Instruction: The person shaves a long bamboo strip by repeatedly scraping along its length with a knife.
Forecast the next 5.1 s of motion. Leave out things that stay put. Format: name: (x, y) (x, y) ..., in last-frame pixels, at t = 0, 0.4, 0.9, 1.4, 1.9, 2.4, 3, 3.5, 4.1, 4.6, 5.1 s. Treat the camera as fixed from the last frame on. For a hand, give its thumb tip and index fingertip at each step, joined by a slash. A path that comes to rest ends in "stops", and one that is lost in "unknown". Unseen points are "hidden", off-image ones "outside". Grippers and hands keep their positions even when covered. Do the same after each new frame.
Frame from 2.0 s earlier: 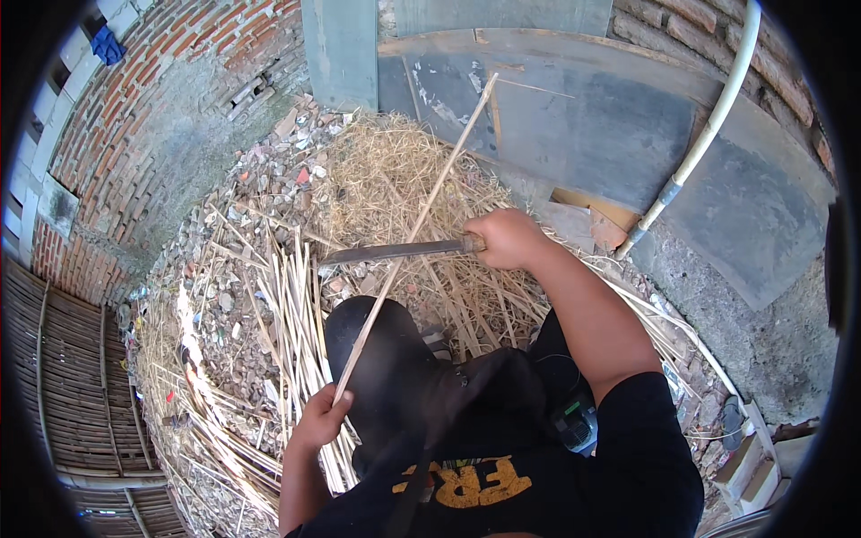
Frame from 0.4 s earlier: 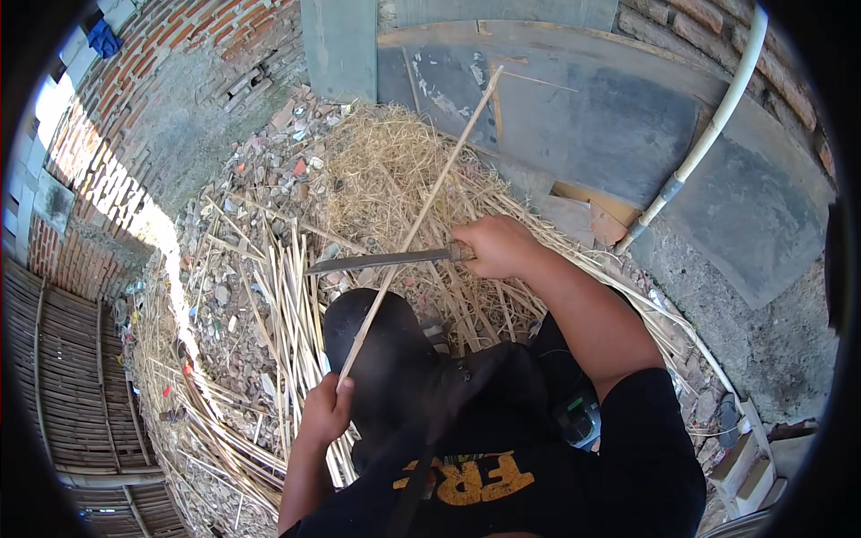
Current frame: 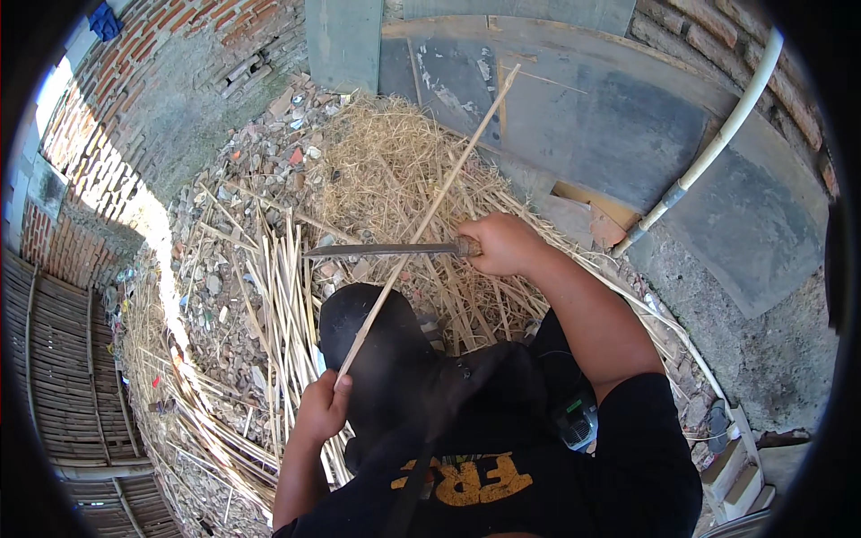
long knife with wooden handle: (400, 249) (391, 253) (385, 269) (406, 212) (393, 238) (403, 214) (413, 202) (395, 245) (428, 187) (420, 199) (406, 237)
right hand: (475, 257)/(467, 243) (466, 263)/(463, 252) (461, 269)/(456, 260) (479, 238)/(475, 226) (470, 253)/(466, 248) (479, 239)/(472, 229) (474, 235)/(472, 217) (470, 256)/(465, 246) (483, 227)/(476, 218) (486, 232)/(481, 222) (482, 249)/(479, 238)

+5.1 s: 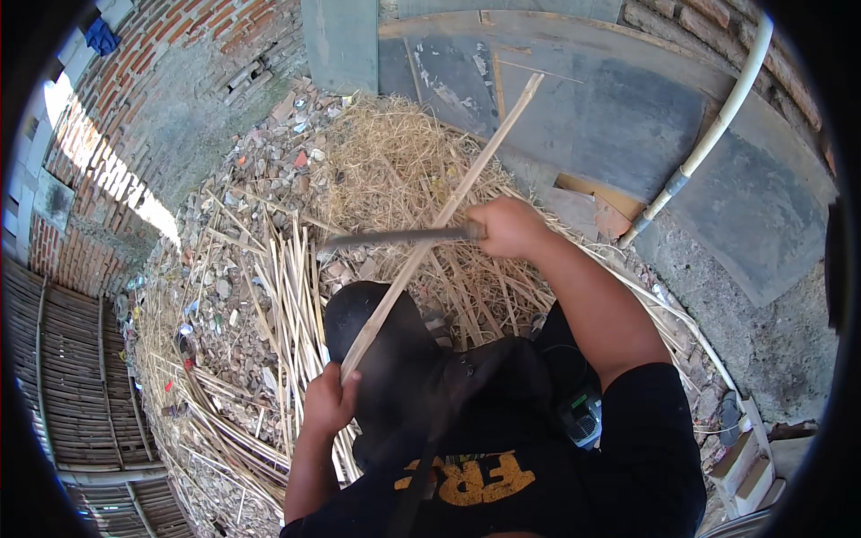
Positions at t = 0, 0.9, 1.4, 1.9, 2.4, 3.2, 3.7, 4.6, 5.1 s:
long bamboo strip: (437, 226) (430, 210) (425, 220) (427, 221) (430, 218) (430, 218) (430, 221) (420, 207) (426, 212)
long knife with wooden handle: (408, 235) (449, 149) (443, 176) (414, 202) (403, 230) (435, 177) (445, 169) (421, 186) (443, 163)
right hand: (483, 245)/(480, 234) (504, 202)/(501, 184) (502, 214)/(499, 203) (490, 229)/(487, 218) (483, 236)/(475, 223) (502, 211)/(498, 200) (503, 207)/(500, 196) (493, 210)/(489, 196) (507, 199)/(507, 187)

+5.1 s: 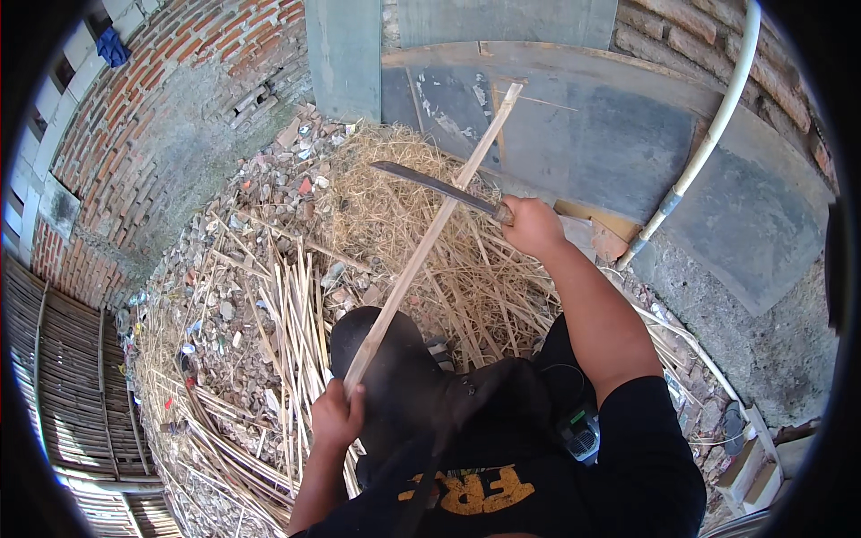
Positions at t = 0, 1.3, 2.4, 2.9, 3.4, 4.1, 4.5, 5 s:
long knife with wooden handle: (445, 190) (463, 173) (418, 247) (452, 180) (445, 195) (439, 207) (464, 168) (420, 256)
right hand: (507, 224)/(507, 212) (516, 219)/(518, 203) (494, 245)/(483, 234) (514, 219)/(512, 205) (510, 233)/(508, 221) (511, 230)/(505, 217) (516, 217)/(518, 200) (495, 252)/(487, 240)

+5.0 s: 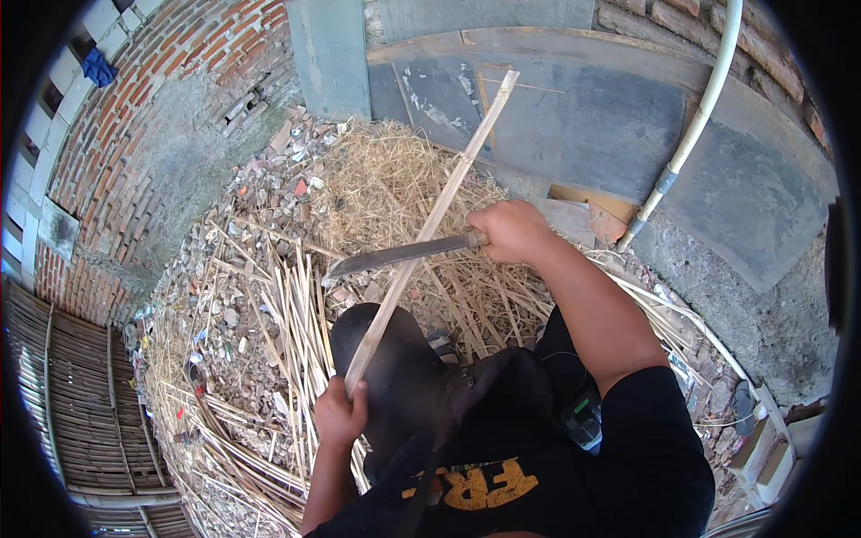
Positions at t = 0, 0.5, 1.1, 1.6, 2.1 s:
long knife with wooden handle: (416, 250) (412, 235) (405, 254) (393, 290) (393, 291)
right hand: (492, 243)/(483, 231) (486, 249)/(480, 236) (479, 257)/(476, 247) (465, 270)/(460, 263) (470, 282)/(459, 274)

